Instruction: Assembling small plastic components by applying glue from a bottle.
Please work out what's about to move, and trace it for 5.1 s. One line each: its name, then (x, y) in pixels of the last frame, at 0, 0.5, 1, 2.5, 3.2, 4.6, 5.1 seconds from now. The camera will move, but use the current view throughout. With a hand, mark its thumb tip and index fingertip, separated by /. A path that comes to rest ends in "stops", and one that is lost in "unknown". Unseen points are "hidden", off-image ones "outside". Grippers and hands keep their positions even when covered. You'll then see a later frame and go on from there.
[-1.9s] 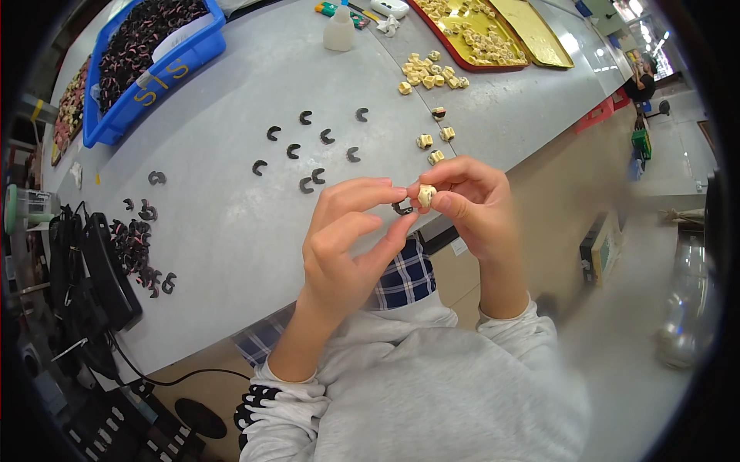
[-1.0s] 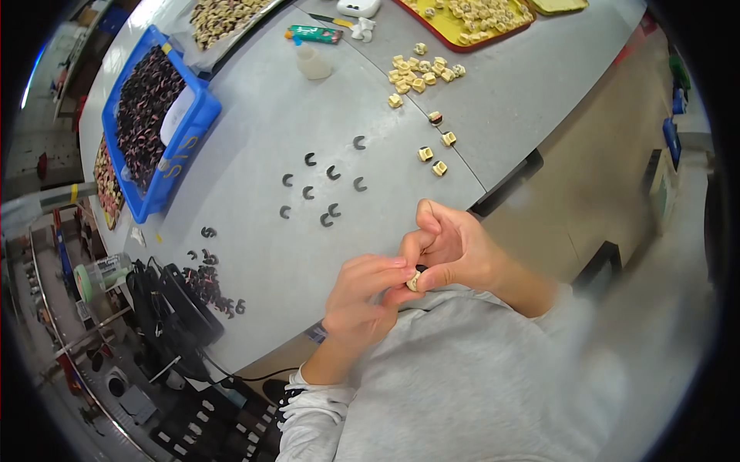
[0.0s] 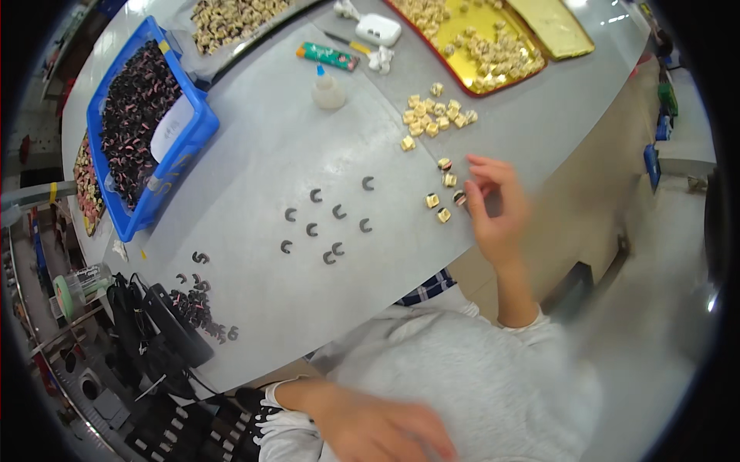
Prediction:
black C-shaped plastic clip: (328, 258) (328, 258) (328, 258) (328, 258) (328, 258) (357, 316) (358, 324)
cream plastic block: (471, 117) (471, 117) (471, 117) (472, 114) (409, 240) (365, 313) (366, 319)
left hand: outside outside outside (333, 270)/(318, 254) (338, 260)/(319, 242) (365, 305)/(313, 322) (370, 312)/(318, 328)
right hand: (467, 186)/(476, 171) (462, 175)/(463, 167) (549, 201)/(547, 194) (476, 121)/(477, 109) (416, 240)/(418, 226) (376, 305)/(372, 287) (380, 313)/(376, 277)

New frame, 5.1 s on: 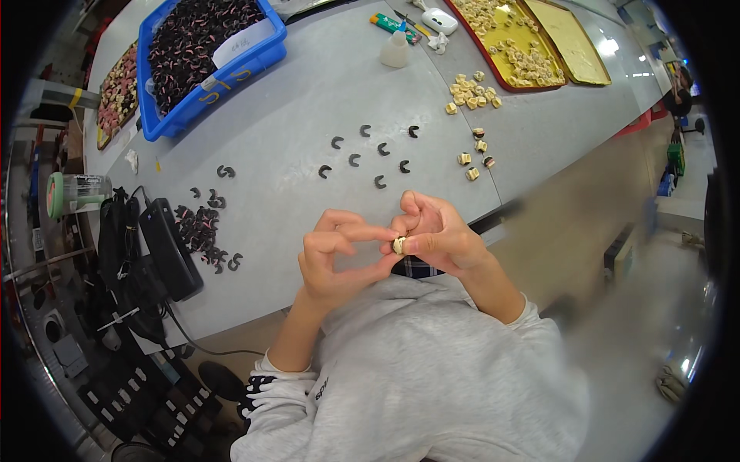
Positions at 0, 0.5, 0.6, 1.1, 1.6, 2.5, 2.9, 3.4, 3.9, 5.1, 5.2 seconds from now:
black C-shaped plastic clip: (393, 246) (509, 141) (498, 136) stops
cream plastic block: (400, 245) (508, 138) (497, 133) stops
black C-shaped plastic clip: (324, 171) (324, 171) (324, 171) (324, 171) (324, 169) (382, 224) (391, 233) (400, 247) (490, 154) (475, 121) (475, 121)
cream plastic block: (496, 102) (496, 102) (496, 102) (496, 102) (496, 102) (402, 225) (399, 230) (407, 247) (492, 151) (479, 121) (479, 121)
black C-shaped plastic clip: (379, 181) (379, 181) (379, 181) (379, 181) (379, 181) (379, 181) (379, 181) (379, 181) (379, 181) (394, 193) (397, 195)
cream plastic block: hidden hidden hidden hidden hidden hidden hidden hidden hidden (456, 153) (439, 178)
left hand: (395, 252)/(349, 248) outside outside (367, 383)/(364, 379) (323, 177)/(321, 155) (384, 233)/(354, 212) (392, 243)/(361, 227) (404, 257)/(367, 252) (390, 205)/(380, 181) (397, 202)/(378, 187) (400, 205)/(379, 192)
right hand: (410, 248)/(410, 214) (507, 143)/(520, 131) (502, 138)/(508, 127) (503, 109)/(510, 97) (495, 105)/(503, 94) (409, 223)/(401, 209) (406, 229)/(396, 220) (415, 244)/(419, 209) (488, 160)/(504, 148) (468, 153)/(465, 141) (445, 183)/(441, 171)

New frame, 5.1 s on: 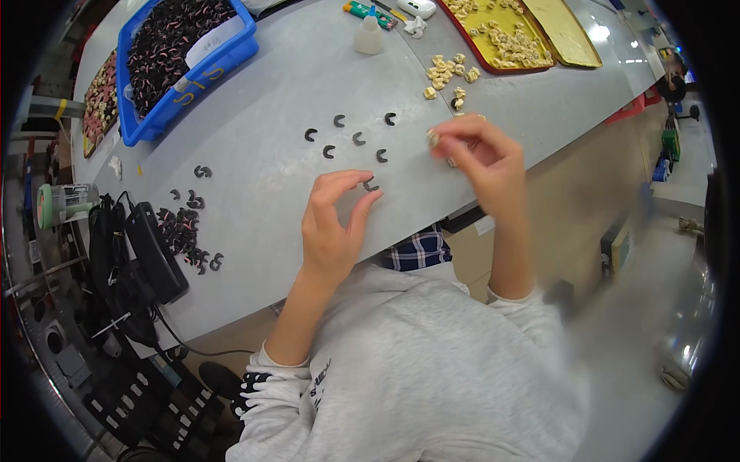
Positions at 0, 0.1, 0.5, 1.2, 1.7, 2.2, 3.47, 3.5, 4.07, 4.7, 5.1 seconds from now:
black C-shaped plastic clip: (370, 185) (372, 187) (375, 196) (378, 211) (457, 142) hidden (490, 112) stops
cream plastic block: (434, 139) (414, 166) (386, 192) (385, 211) (459, 138) hidden (492, 108) stops
black C-shaped plastic clip: (328, 151) (328, 151) (328, 151) (328, 151) (328, 151) (333, 155) (384, 205) (383, 205) (392, 216) (478, 118) hidden
cream plastic block: hidden hidden hidden hidden hidden hidden (392, 202) (393, 204) (399, 216) (483, 115) (473, 107)
left hand: (376, 193)/(353, 179) (378, 197)/(353, 184) (381, 203)/(348, 200) (386, 214)/(346, 223) (339, 176)/(329, 156) (332, 166)/(329, 147) (390, 212)/(352, 206) (390, 213)/(353, 208) (400, 225)/(357, 226) (376, 177)/(373, 150) (381, 170)/(378, 152)
right hand: (449, 139)/(445, 127) (425, 172)/(420, 159) (393, 195)/(393, 174) (393, 209)/(404, 174) (460, 146)/(474, 130) (485, 100)/(487, 95) (401, 207)/(398, 192) (400, 207)/(398, 192) (411, 217)/(406, 192) (485, 125)/(495, 117) (476, 86)/(484, 80)

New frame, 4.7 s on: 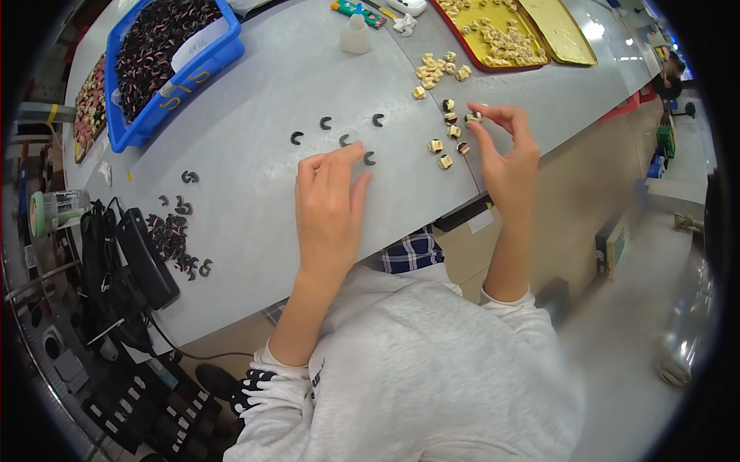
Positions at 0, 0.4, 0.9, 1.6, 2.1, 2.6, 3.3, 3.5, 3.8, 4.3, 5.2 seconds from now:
black C-shaped plastic clip: (369, 158) (371, 158) (373, 167) (395, 196) (399, 202) (458, 126) hidden hidden hidden hidden hidden
cream plastic block: (464, 73) (464, 73) (462, 79) (403, 194) (404, 202) (461, 123) hidden hidden hidden hidden hidden
black C-shaped plastic clip: (345, 141) (345, 141) (345, 141) (345, 141) (345, 141) (345, 141) (348, 145) (352, 146) (350, 149) (363, 164) (394, 188)
cream plastic block: hidden hidden hidden hidden hidden hidden hidden hidden hidden (462, 68) (404, 185)
left hand: (364, 179)/(360, 152) (370, 172)/(366, 154) (374, 178)/(356, 149) (399, 205)/(361, 191) (404, 211)/(360, 211) (361, 167)/(348, 143) (350, 158)/(345, 140) (353, 159)/(348, 142) (351, 162)/(345, 142) (368, 175)/(343, 150) (394, 197)/(369, 178)
right hand: (477, 125)/(486, 117) (467, 85)/(476, 79) (462, 90)/(465, 75) (409, 193)/(406, 182) (416, 204)/(417, 169) (456, 134)/(472, 120) (532, 86)/(540, 77) (537, 86)/(543, 76) (481, 102)/(480, 86) (463, 75)/(463, 60) (412, 187)/(406, 174)

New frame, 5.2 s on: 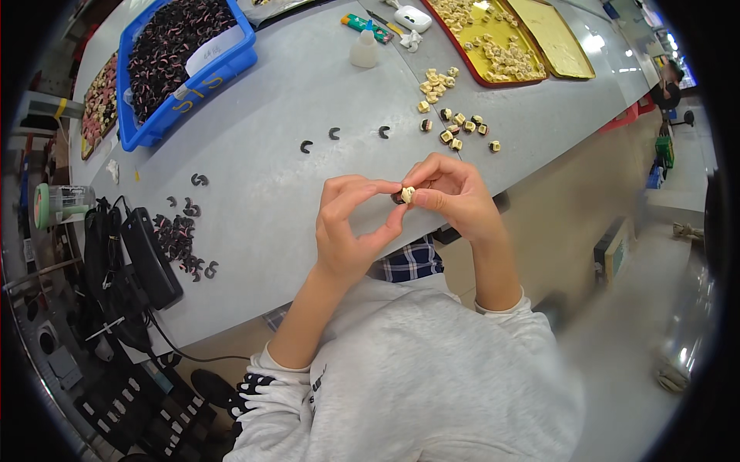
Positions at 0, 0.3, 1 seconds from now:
cream plastic block: (408, 194) (412, 203) (397, 208)
left hand: (398, 206)/(376, 186) (403, 212)/(374, 202) (390, 212)/(363, 222)
right hand: (416, 196)/(410, 184) (419, 204)/(419, 190) (408, 208)/(416, 181)

